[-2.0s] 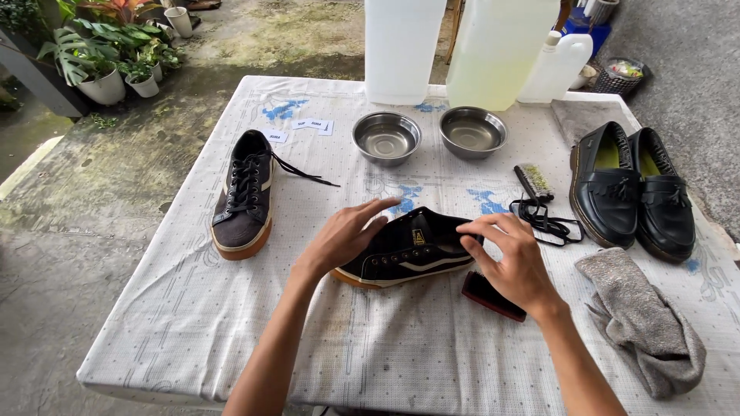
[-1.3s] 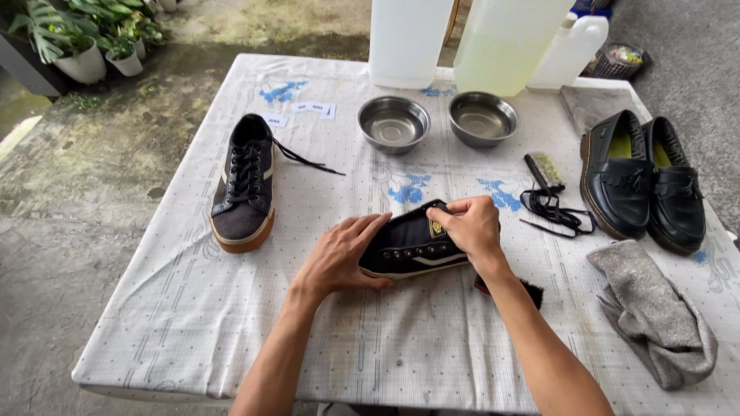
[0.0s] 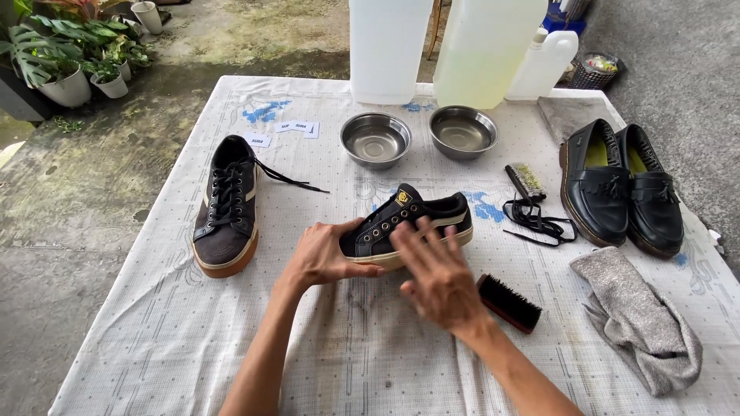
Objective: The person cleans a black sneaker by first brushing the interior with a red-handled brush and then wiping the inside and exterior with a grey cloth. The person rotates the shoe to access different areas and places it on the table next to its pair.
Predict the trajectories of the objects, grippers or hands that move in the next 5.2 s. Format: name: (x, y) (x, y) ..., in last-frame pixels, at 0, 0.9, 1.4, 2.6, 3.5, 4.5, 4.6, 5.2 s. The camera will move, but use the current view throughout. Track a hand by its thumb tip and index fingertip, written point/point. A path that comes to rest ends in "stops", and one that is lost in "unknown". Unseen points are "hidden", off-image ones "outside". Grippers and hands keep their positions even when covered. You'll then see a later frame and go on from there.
left hand: (383, 275)/(369, 224) (382, 267)/(363, 216) (383, 265)/(363, 217) (383, 271)/(362, 223) (382, 269)/(361, 223) (381, 267)/(361, 221) (377, 266)/(362, 221) (360, 271)/(368, 216)
right hand: (397, 285)/(395, 232) (417, 261)/(412, 221) (451, 255)/(444, 216) (414, 251)/(411, 207) (439, 253)/(425, 221) (443, 257)/(437, 213) (440, 238)/(470, 194) (450, 233)/(465, 198)

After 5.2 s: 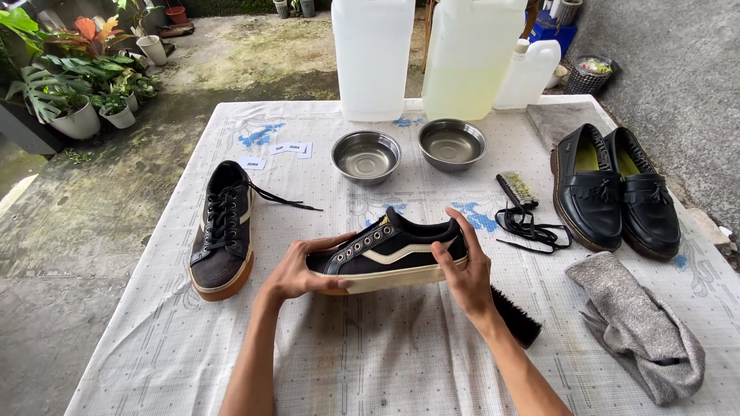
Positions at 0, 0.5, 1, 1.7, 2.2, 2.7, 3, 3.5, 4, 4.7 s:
black sneaker without laces: (387, 253) (393, 242) (393, 240) (394, 242) (390, 240) (383, 244) (381, 230) (373, 262) (370, 258) (361, 253)
left hand: (347, 289)/(355, 233) (366, 267)/(362, 233) (363, 258)/(364, 233) (362, 247)/(351, 244) (353, 239)/(348, 240) (339, 227)/(341, 215) (338, 244)/(314, 190) (339, 269)/(310, 198) (325, 251)/(286, 194) (305, 237)/(266, 194)
right hand: (435, 246)/(449, 211) (408, 266)/(424, 221) (420, 250)/(431, 213) (415, 245)/(433, 214) (409, 251)/(421, 214) (405, 276)/(423, 216) (414, 266)/(439, 213) (417, 284)/(422, 243) (410, 278)/(418, 253) (393, 302)/(408, 261)

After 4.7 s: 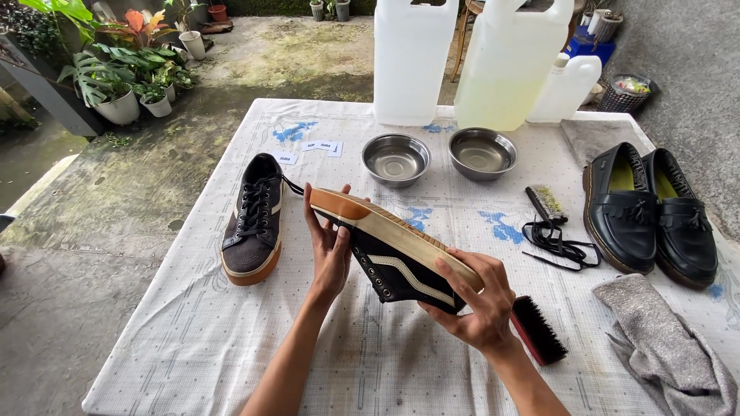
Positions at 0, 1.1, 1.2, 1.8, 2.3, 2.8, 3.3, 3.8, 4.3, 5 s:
black sneaker without laces: (393, 251) (416, 243) (418, 240) (424, 245) (422, 241) (428, 237) (431, 235) (436, 262) (462, 255) (459, 287)
left hand: (342, 230)/(305, 186) (365, 224)/(343, 192) (362, 222)/(341, 192) (396, 267)/(364, 218) (393, 272)/(337, 196) (396, 269)/(368, 215) (393, 263)/(350, 211) (421, 310)/(364, 267) (458, 327)/(411, 263) (451, 313)/(436, 224)
right hand: (421, 302)/(439, 263) (490, 252)/(473, 233) (468, 282)/(481, 231) (456, 275)/(472, 230) (460, 281)/(488, 225) (466, 271)/(501, 226) (469, 268)/(504, 225) (489, 274)/(513, 219) (504, 262)/(530, 209) (459, 302)/(490, 217)

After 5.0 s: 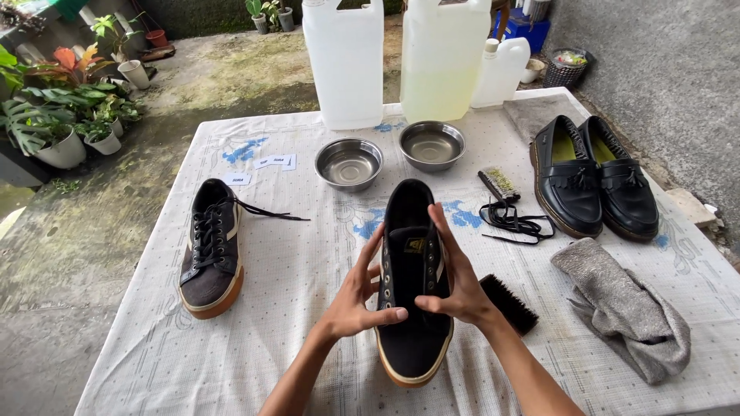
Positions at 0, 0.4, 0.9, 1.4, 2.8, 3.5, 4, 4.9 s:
black sneaker without laces: (413, 283) (396, 285) (376, 263) (373, 268) (373, 279) (379, 280) (382, 266) (377, 263)
left hand: (406, 312)/(383, 224) (392, 304)/(361, 226) (333, 239)/(337, 235) (335, 241)/(345, 240) (360, 300)/(300, 206) (363, 285)/(307, 206) (389, 292)/(334, 216) (390, 290)/(336, 212)
right hand: (414, 298)/(434, 209) (401, 302)/(409, 221) (400, 305)/(386, 243) (401, 304)/(387, 241) (396, 341)/(381, 252) (381, 317)/(384, 238) (385, 290)/(399, 232) (386, 285)/(394, 232)

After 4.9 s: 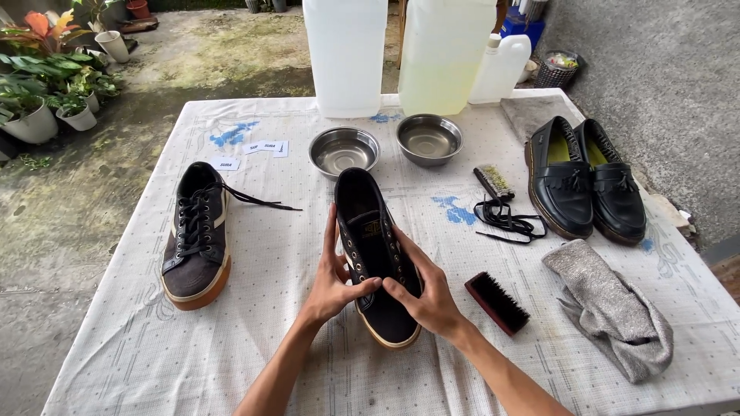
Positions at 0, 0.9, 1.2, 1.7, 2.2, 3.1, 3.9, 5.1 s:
left hand: (387, 285)/(334, 203) (381, 280)/(335, 203) (378, 279)/(329, 204) (378, 281)/(332, 204) (378, 282)/(341, 204) (373, 281)/(339, 205) (371, 283)/(337, 206) (370, 275)/(333, 203)
right hand: (383, 280)/(393, 226) (373, 295)/(390, 229) (373, 294)/(387, 229) (379, 284)/(399, 222) (379, 281)/(396, 221) (374, 285)/(396, 221) (376, 286)/(395, 224) (432, 234)/(445, 203)

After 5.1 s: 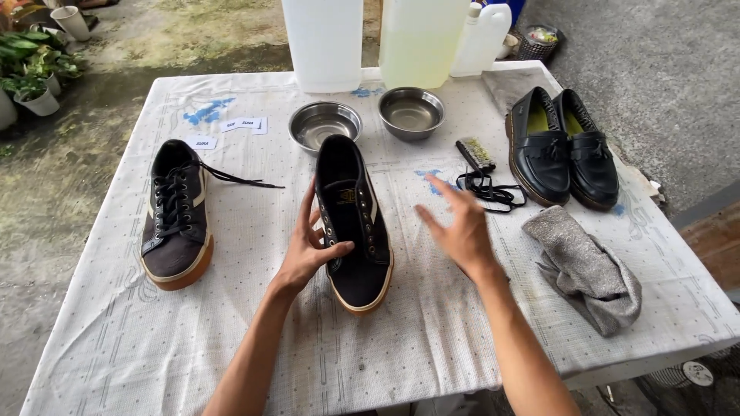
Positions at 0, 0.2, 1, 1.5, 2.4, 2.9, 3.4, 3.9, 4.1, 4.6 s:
black sneaker without laces: (353, 225) (356, 226) (360, 230) (354, 229) (275, 203) (265, 203) (263, 199) (260, 198) (268, 197) (259, 190)
loose black shoelace: (493, 192) (493, 192) (465, 188) (349, 220) (401, 189) (497, 185) (498, 199) stops
left hand: (354, 248)/(314, 177) (356, 246)/(317, 179) (363, 250)/(322, 185) (360, 247)/(317, 184) (270, 214)/(239, 172) (259, 211)/(229, 168) (258, 209)/(227, 169) (232, 191)/(226, 167) (202, 211)/(151, 165) (215, 226)/(179, 176)
right hand: (414, 205)/(426, 174) (479, 218)/(473, 178) (469, 189)/(464, 180) (366, 218)/(359, 210) (410, 185)/(413, 174) (498, 194)/(495, 188) (400, 217)/(412, 184) (277, 242)/(294, 184) (282, 236)/(301, 182) (271, 219)/(294, 176)

